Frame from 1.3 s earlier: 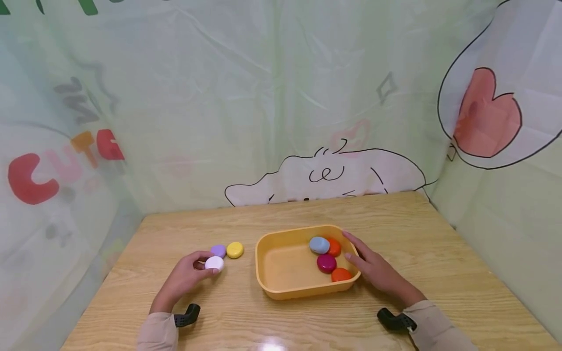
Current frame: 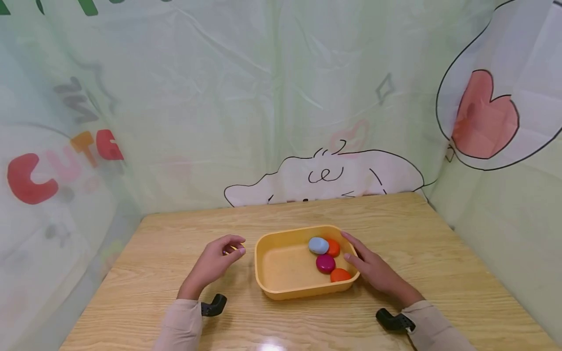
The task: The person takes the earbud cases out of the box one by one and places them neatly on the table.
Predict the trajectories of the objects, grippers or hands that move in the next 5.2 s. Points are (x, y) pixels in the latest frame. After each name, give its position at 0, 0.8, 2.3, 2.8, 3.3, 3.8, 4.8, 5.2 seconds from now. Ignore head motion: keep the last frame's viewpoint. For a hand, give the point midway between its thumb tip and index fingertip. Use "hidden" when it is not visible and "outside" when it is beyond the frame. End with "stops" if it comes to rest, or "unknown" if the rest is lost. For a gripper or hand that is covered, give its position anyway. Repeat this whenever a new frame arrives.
magenta round earbud case: (326, 263) (326, 263) (326, 266) (322, 273) (322, 273) (319, 269) (308, 245) (295, 241)
left hand: (259, 246) (315, 252) (338, 266) (333, 271) (332, 271) (331, 269) (323, 246) (309, 240)

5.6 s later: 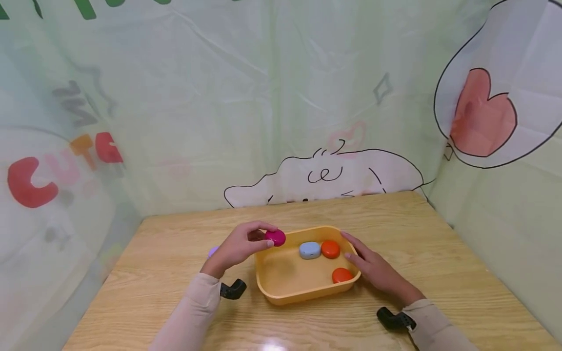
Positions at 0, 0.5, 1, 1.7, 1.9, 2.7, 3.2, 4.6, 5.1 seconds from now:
magenta round earbud case: (276, 237) (249, 244) (234, 258) (234, 261) (233, 265) (234, 269) stops
left hand: (289, 237) (263, 245) (248, 257) (249, 262) (248, 264) (250, 264) (255, 254) (333, 243) (344, 261)

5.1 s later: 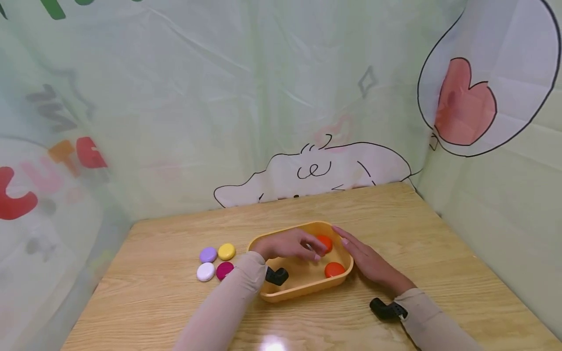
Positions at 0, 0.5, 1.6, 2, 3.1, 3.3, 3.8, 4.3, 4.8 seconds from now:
orange round earbud case: (335, 270) (335, 270) (334, 267) (328, 255) (293, 232) (284, 232) (269, 236) (246, 238) (216, 239)
left hand: (335, 256) (343, 265) (346, 267) (341, 256) (308, 232) (299, 230) (283, 234) (262, 236) (232, 238)

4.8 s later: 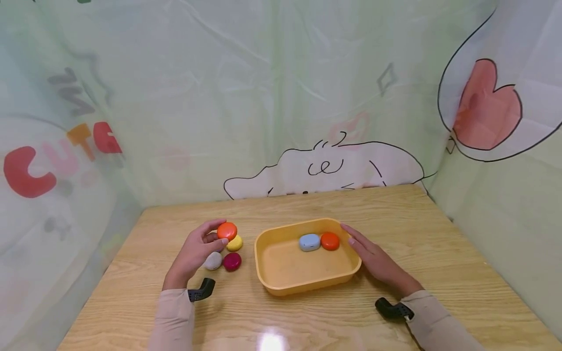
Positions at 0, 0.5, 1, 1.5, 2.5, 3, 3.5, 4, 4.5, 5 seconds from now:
orange round earbud case: (227, 231) (207, 237) (199, 243) (196, 245) stops
left hand: (241, 230) (222, 236) (213, 240) (210, 243) (210, 232) (255, 221) (290, 219) (319, 221) (338, 231) (345, 236)

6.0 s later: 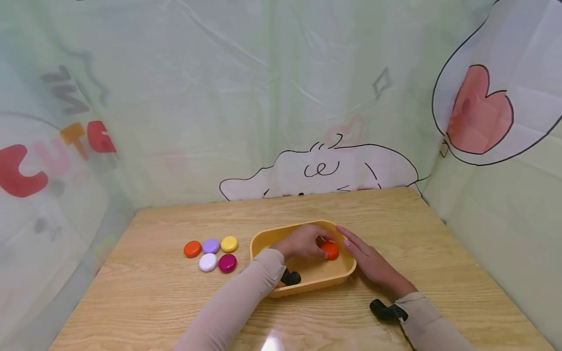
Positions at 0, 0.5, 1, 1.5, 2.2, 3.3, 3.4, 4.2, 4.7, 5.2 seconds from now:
orange round earbud case: (329, 251) (331, 251) (327, 239) (315, 232) (290, 230) (223, 236) (220, 238) (191, 251) (184, 261) (187, 262)
left hand: (343, 249) (345, 251) (342, 239) (330, 232) (306, 230) (241, 235) (236, 237) (209, 247) (201, 257) (202, 260)

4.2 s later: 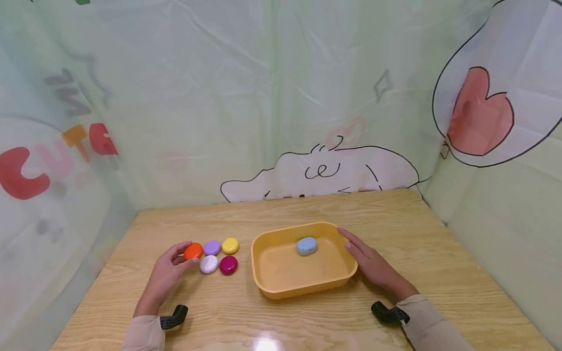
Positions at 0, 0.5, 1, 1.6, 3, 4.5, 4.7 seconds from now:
orange round earbud case: (192, 253) (185, 262) (188, 264) stops
left hand: (210, 248) (202, 259) (203, 261) (211, 244) (312, 238) (331, 253) (332, 250)

